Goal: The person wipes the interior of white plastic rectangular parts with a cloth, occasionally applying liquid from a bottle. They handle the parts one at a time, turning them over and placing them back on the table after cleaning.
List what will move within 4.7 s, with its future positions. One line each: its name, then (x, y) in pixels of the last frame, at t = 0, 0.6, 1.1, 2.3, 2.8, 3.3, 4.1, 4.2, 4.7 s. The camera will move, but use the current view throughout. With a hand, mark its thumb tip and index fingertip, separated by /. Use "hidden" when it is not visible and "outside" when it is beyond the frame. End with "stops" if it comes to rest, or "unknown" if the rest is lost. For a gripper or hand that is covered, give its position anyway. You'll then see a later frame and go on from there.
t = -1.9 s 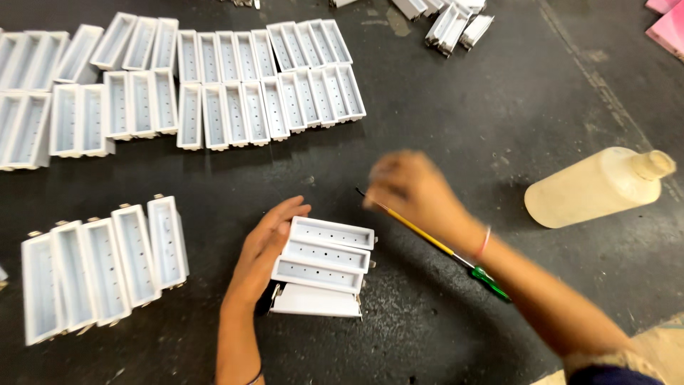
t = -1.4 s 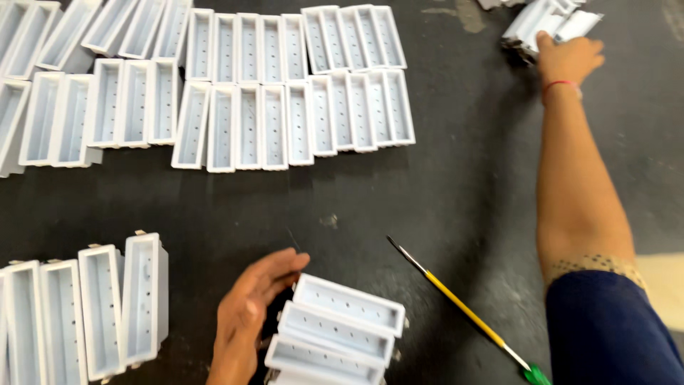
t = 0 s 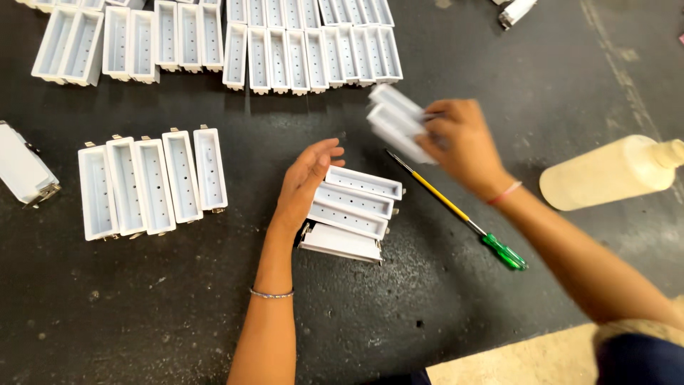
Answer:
green-handled yellow screwdriver: (460, 213) (460, 213) (460, 213) (460, 213) (460, 213) (460, 213) (494, 238) (498, 232) (510, 171)
pair of white rectangular plastic parts: (402, 123) (379, 170) stops
pair of white rectangular plastic parts: hidden hidden hidden outside (432, 93) (414, 156) (423, 156) stops
left hand: (325, 157)/(338, 143) (338, 168)/(344, 149) (325, 167)/(337, 158) (307, 203)/(322, 195) (298, 157)/(327, 150) (288, 146)/(322, 136) (284, 142)/(318, 130) (279, 142)/(314, 129) (277, 142)/(310, 127)
right hand: (423, 141)/(430, 135) (390, 196)/(396, 189) (428, 95)/(432, 93) outside (451, 106)/(455, 102) (439, 166)/(443, 159) (521, 267)/(525, 262) (521, 261)/(526, 257) (520, 192)/(530, 192)

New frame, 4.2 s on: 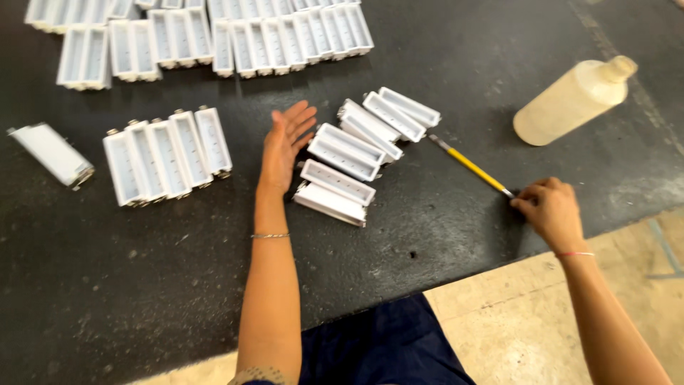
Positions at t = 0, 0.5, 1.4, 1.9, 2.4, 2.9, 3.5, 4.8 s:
green-handled yellow screwdriver: (494, 184) (497, 127) (504, 135) stops
small grey cloth: hidden hidden hidden (478, 11) (473, 44) (442, 108) (393, 208) (602, 54)
white rectangular plastic part: outside outside outside outside (454, 14) (309, 115) (279, 156) (236, 164)
left hand: (273, 115)/(304, 105) (271, 115)/(300, 103) (268, 176)/(281, 168) (286, 184)/(294, 175) (283, 125)/(300, 121) (274, 123)/(280, 103) (260, 132)/(285, 114) (222, 144)/(238, 127)
right hand: (515, 204)/(520, 200) (506, 140)/(515, 139) outside outside (464, 22)/(464, 26) (338, 140)/(342, 136) (393, 207)/(385, 187) (583, 60)/(611, 53)

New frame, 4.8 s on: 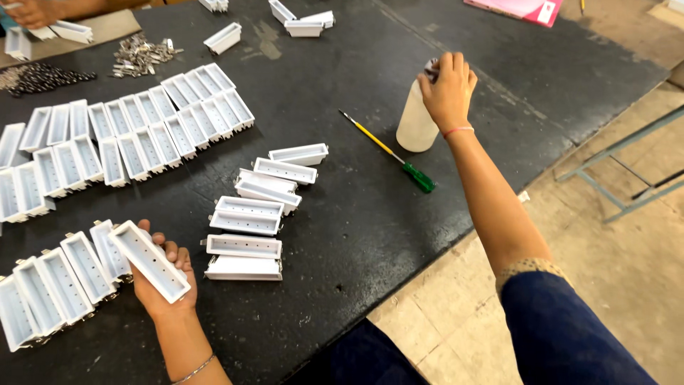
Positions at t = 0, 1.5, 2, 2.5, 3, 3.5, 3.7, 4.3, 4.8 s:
translucent plastic bottle: (421, 111) (423, 117) (471, 81) (435, 109) (414, 124) (389, 143) stops
small grey cloth: (431, 70) (436, 75) (523, 73) (460, 64) (357, 121) (249, 182) (244, 191) (241, 194) (236, 195)
white rectangular plastic part: (150, 261) (145, 258) (145, 256) (148, 257) (176, 243) (191, 240) (195, 247) (203, 252) (218, 257)
left hand: (131, 247)/(145, 225) (124, 245)/(134, 226) (124, 243)/(135, 226) (125, 247)/(140, 223) (138, 236)/(156, 214) (153, 230)/(166, 211) (158, 235)/(169, 215) (168, 233)/(203, 223) (189, 231)/(218, 212)
right hand: (421, 78)/(436, 67) (427, 80)/(435, 69) (516, 40)/(522, 45) (456, 65)/(467, 57) unknown

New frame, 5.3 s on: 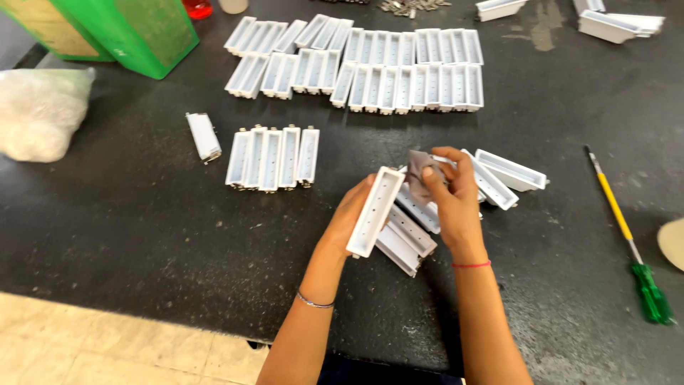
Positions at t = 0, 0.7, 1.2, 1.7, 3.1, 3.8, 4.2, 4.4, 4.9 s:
small grey cloth: (423, 174) (392, 171) (379, 191) (346, 235) (351, 216) (399, 172) (364, 225) (388, 179) (356, 229)
white rectangular plastic part: (375, 212) (381, 215) (373, 205) (347, 188) (336, 184) (375, 208) (345, 190) (372, 206) (349, 186)
left hand: (368, 178)/(393, 182) (375, 178)/(385, 181) (363, 172)/(372, 175) (333, 160)/(345, 163) (316, 157)/(334, 158) (368, 173)/(387, 175) (331, 160)/(349, 166) (363, 172)/(374, 175) (338, 160)/(345, 159)
right hand: (429, 172)/(433, 158) (404, 190)/(391, 174) (388, 204)/(373, 192) (364, 235)/(345, 233) (367, 220)/(350, 214) (411, 190)/(394, 176) (376, 225)/(359, 217) (399, 194)/(387, 178) (372, 229)/(354, 225)

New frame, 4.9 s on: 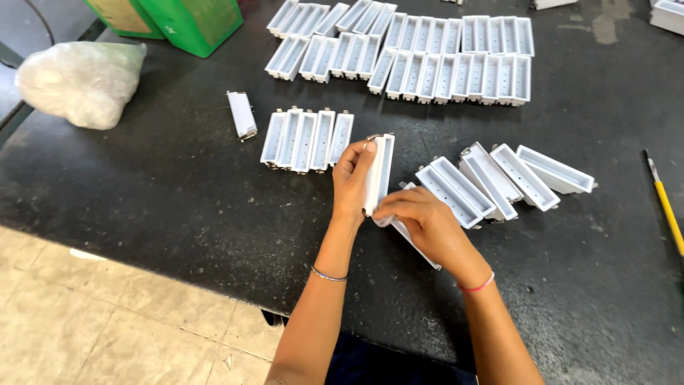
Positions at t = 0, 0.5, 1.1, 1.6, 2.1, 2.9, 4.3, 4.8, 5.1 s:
small grey cloth: (384, 217) (431, 161) (377, 212) (401, 193) (414, 179) (436, 164) (437, 158) (438, 156) (452, 150)
white rectangular plastic part: (378, 174) (392, 176) (353, 159) (340, 160) (346, 161) (394, 189) (373, 170) (381, 163) (381, 171)
left hand: (370, 147)/(377, 147) (390, 156)/(380, 143) (346, 144)/(335, 136) (325, 141)/(322, 136) (312, 144)/(353, 138) (383, 151)/(412, 138) (371, 145)/(379, 137) (390, 165)/(375, 144) (392, 202)/(382, 184)
right hand: (399, 218)/(381, 213) (440, 177)/(433, 156) (389, 216)/(376, 204) (413, 201)/(398, 187) (425, 189)/(413, 172) (444, 176)/(440, 155) (449, 168)/(437, 151) (449, 165)/(439, 148) (463, 159)/(457, 142)

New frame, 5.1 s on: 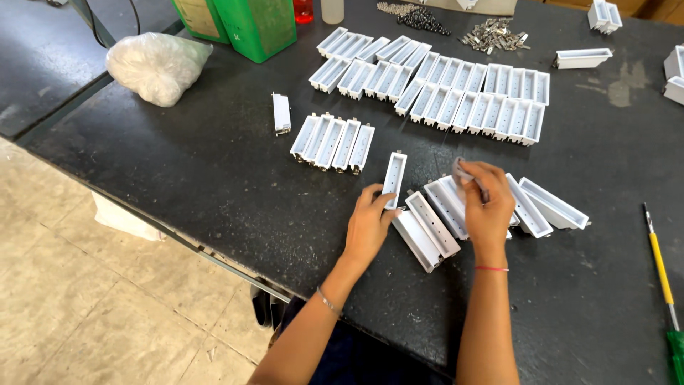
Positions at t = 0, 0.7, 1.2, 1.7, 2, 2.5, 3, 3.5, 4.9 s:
small grey cloth: (461, 171) (495, 173) (519, 179) (520, 178) (515, 178) (498, 176) (476, 178) (479, 178) (456, 183)
white rectangular plastic part: (393, 180) (380, 150) stops
white rectangular plastic part: (417, 241) (417, 241) (417, 241) (416, 240) (402, 237) (370, 211) (375, 217) (397, 167) (406, 183)
left hand: (399, 212)/(393, 195) (376, 172)/(371, 170) (373, 167)/(367, 163) (412, 233)/(397, 241) (399, 232)/(393, 234) (378, 225)/(368, 222) (385, 231)/(365, 213) (401, 170)/(410, 158) (399, 174)/(411, 174)
right hand: (469, 181)/(466, 165) (495, 178)/(497, 163) (519, 178)/(524, 165) (521, 181)/(527, 166) (514, 179)/(520, 165) (497, 177)/(500, 164) (477, 179)/(478, 165) (481, 178)/(485, 163) (469, 186)/(463, 168)

